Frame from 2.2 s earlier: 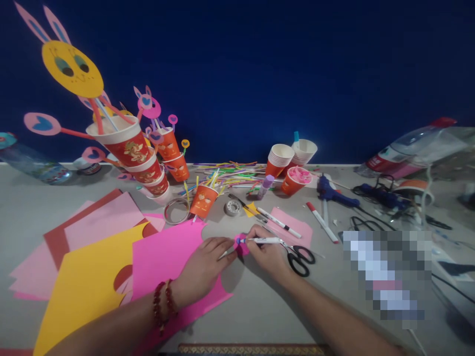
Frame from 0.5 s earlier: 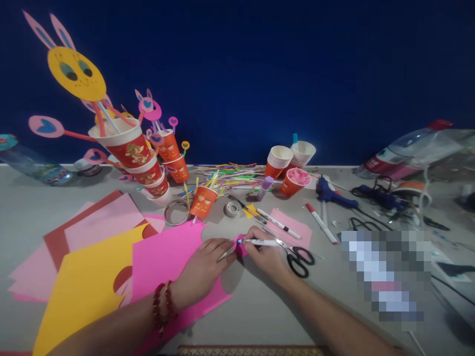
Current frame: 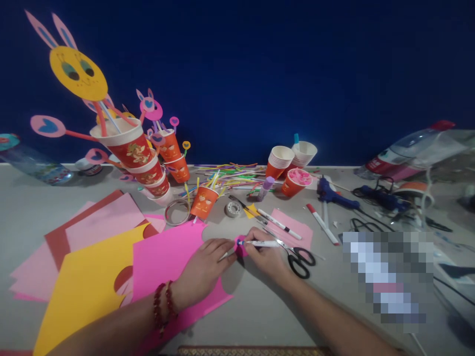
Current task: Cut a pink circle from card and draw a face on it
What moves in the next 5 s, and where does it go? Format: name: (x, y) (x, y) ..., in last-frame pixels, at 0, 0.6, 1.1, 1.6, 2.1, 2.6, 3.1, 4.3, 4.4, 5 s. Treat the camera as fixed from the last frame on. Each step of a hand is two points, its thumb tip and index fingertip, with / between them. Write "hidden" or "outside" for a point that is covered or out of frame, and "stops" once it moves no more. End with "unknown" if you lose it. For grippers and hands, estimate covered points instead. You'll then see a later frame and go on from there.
white marker with blue tip: (262, 243) (262, 242) (263, 242) (263, 242) (263, 242) (272, 235) (271, 241) stops
left hand: (221, 261)/(239, 254) (219, 261)/(239, 254) (219, 261)/(239, 253) (220, 262)/(239, 253) (220, 261)/(239, 253) (217, 262)/(241, 256) (219, 268)/(240, 257) (239, 285)/(249, 264) stops
right hand: (248, 242)/(250, 250) (248, 240)/(251, 248) (248, 240)/(252, 247) (249, 240)/(252, 247) (249, 240)/(252, 247) (257, 235)/(258, 238) (256, 239)/(257, 243) stops

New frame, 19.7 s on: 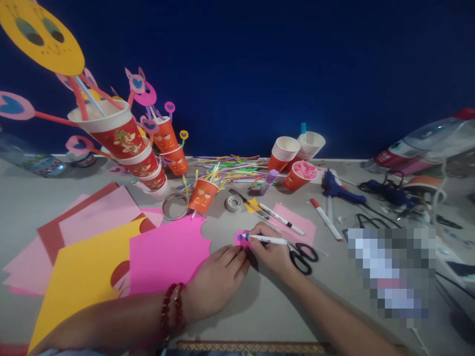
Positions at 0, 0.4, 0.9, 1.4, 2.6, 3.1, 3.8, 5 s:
white marker with blue tip: (266, 238) (266, 239) (266, 239) (266, 240) (266, 240) (273, 232) (267, 239) (275, 236)
left hand: (241, 277)/(249, 259) (240, 278)/(250, 259) (241, 279)/(249, 259) (241, 280)/(249, 260) (241, 280)/(249, 260) (239, 280)/(249, 259) (239, 280)/(250, 259) (238, 290)/(247, 262)
right hand: (251, 236)/(253, 242) (252, 236)/(254, 243) (252, 237)/(254, 243) (253, 239)/(255, 245) (253, 239)/(255, 245) (259, 228)/(260, 234) (253, 238)/(254, 243) (262, 234)/(264, 240)

